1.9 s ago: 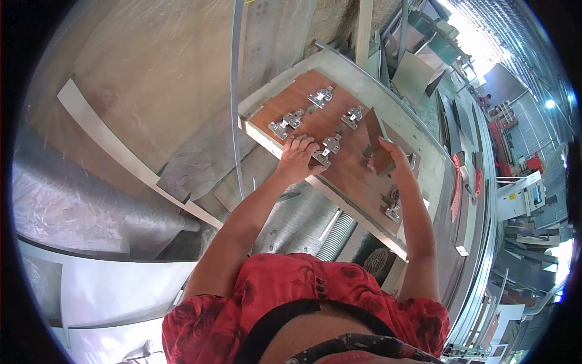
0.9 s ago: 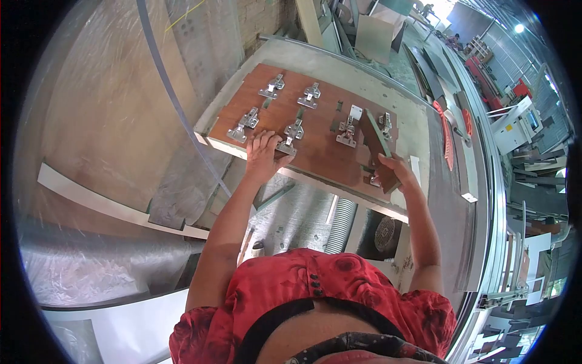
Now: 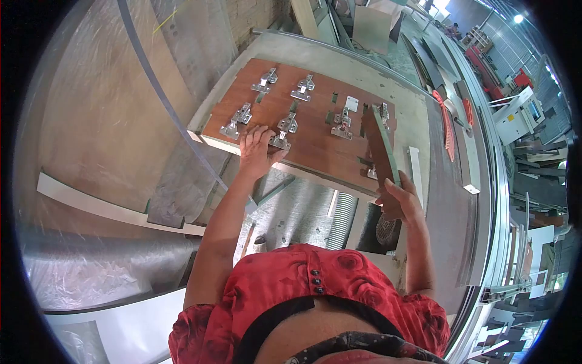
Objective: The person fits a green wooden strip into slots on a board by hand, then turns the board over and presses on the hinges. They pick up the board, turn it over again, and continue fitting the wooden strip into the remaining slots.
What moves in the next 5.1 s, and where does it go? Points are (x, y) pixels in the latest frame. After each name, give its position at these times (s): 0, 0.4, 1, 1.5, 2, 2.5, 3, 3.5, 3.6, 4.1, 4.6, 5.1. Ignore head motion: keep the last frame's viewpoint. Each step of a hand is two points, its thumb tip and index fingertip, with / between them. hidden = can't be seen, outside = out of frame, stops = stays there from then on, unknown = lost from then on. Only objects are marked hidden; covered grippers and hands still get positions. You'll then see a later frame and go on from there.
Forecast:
narrow brown wooden panel with green edge: (384, 159) (345, 161) (334, 151) (321, 152) (324, 156) (327, 168) (327, 172) (359, 180) (371, 181) (402, 182) (404, 186) (402, 197)
left hand: (284, 153)/(273, 132) (284, 153)/(272, 133) (284, 153)/(273, 133) (284, 154)/(272, 133) (284, 153)/(272, 133) (284, 154)/(272, 133) (283, 153)/(272, 132) (287, 154)/(274, 127) (290, 148)/(272, 122) (368, 174)/(369, 149) (369, 179)/(367, 154) (368, 178)/(367, 155)
right hand: (386, 181)/(384, 174) (350, 192)/(354, 178) (336, 177)/(339, 167) (324, 175)/(327, 165) (332, 183)/(334, 173) (337, 197)/(337, 182) (333, 204)/(334, 188) (360, 214)/(364, 195) (368, 218)/(374, 199) (392, 214)/(397, 200) (399, 206)/(403, 198) (398, 220)/(400, 209)

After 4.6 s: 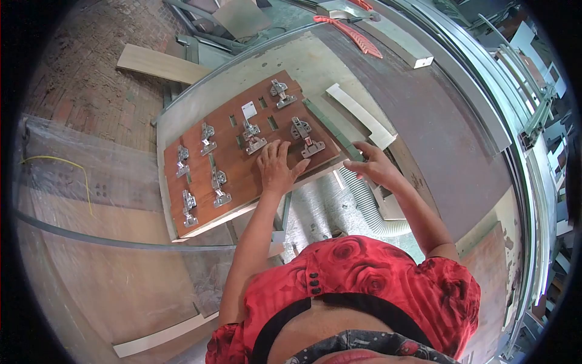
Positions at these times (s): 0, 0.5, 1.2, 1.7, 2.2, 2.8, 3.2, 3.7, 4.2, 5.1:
narrow brown wooden panel with green edge: (338, 138) (346, 149) (339, 133) (323, 138) (328, 129) (332, 129) (337, 119) (330, 131) (326, 137) (332, 129)
right hand: (347, 163)/(351, 147) (357, 175)/(358, 158) (345, 152)/(346, 138) (335, 151)/(337, 150) (339, 137)/(344, 154) (341, 140)/(344, 156) (347, 139)/(349, 149) (340, 150)/(341, 156) (336, 149)/(342, 162) (342, 147)/(345, 157)

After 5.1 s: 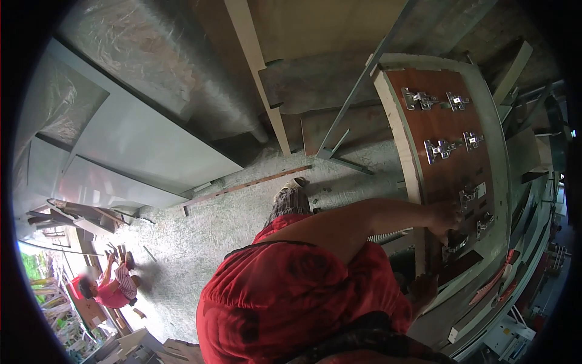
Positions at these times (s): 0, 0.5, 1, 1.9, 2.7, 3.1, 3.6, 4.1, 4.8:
narrow brown wooden panel with green edge: (451, 271) (448, 274) (476, 268) (483, 259) (472, 247) (470, 228) (442, 193) (373, 161) (399, 245)
left hand: (441, 245)/(453, 229) (447, 244)/(458, 229) (446, 244)/(456, 229) (446, 245)/(456, 228) (427, 229)/(444, 215) (258, 199)/(251, 187) (240, 184)/(237, 186) (200, 201)/(197, 200) (241, 175)/(241, 167)
right hand: (434, 275)/(426, 276) (437, 279)/(430, 279) (471, 271)/(466, 271) (481, 260)/(476, 261) (463, 262)/(459, 259) (452, 248)/(456, 239) (438, 205)/(422, 203) (373, 174)/(356, 182) (380, 253)/(384, 248)

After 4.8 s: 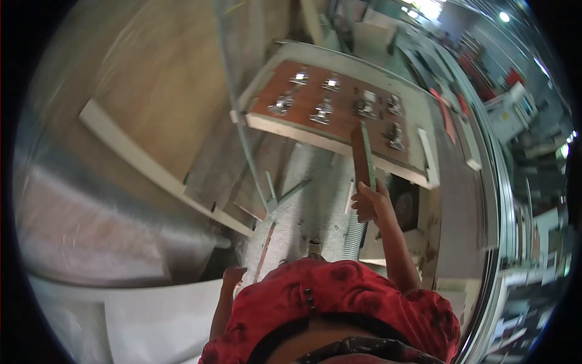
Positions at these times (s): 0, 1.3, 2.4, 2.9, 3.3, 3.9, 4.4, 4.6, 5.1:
narrow brown wooden panel with green edge: (364, 169) (420, 154) (420, 157) (414, 173) (412, 178) (390, 168) (393, 147) (409, 135) (418, 134)
right hand: (362, 184)/(361, 183) (415, 165)/(415, 164) (417, 165)/(415, 167) (412, 182)/(410, 182) (409, 188)/(408, 188) (388, 183)/(389, 179) (393, 147)/(391, 149) (411, 138)/(409, 142) (417, 140)/(416, 143)

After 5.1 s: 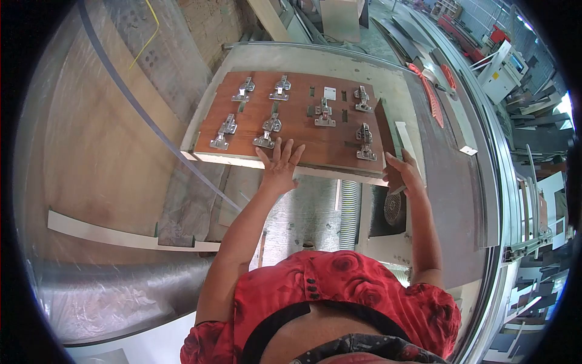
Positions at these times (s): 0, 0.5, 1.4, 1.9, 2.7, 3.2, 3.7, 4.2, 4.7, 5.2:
narrow brown wooden panel with green edge: (389, 144) (358, 129) (356, 163) (349, 178) (316, 153) (308, 146) (310, 146) (307, 146) (308, 143) (304, 151)
right hand: (387, 154)/(388, 154) (356, 136)/(357, 134) (356, 179)/(357, 172) (348, 194)/(349, 186) (313, 172)/(320, 162) (307, 161)/(311, 165) (308, 157)/(311, 164) (307, 162)/(311, 164) (306, 164)/(310, 163) (303, 171)/(308, 165)

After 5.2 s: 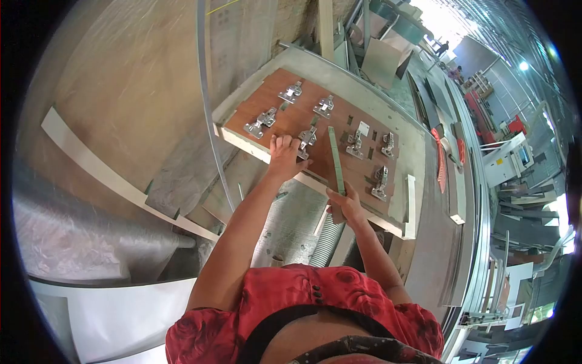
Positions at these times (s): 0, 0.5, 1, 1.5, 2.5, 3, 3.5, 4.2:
narrow brown wooden panel with green edge: (335, 171) (342, 149) (336, 150) (338, 143) (367, 137) (376, 157) (369, 141) (331, 104)
left hand: (311, 163)/(298, 143) (311, 164)/(298, 138) (311, 164)/(297, 137) (311, 164)/(297, 137) (311, 164)/(298, 138) (311, 162)/(298, 126) (298, 94)/(287, 84) (292, 83)/(285, 77)
right hand: (330, 188)/(332, 184) (338, 153)/(337, 156) (333, 159)/(332, 158) (336, 151)/(335, 153) (372, 143)/(367, 144) (378, 175)/(372, 169) (367, 168)/(369, 160) (327, 110)/(327, 116)

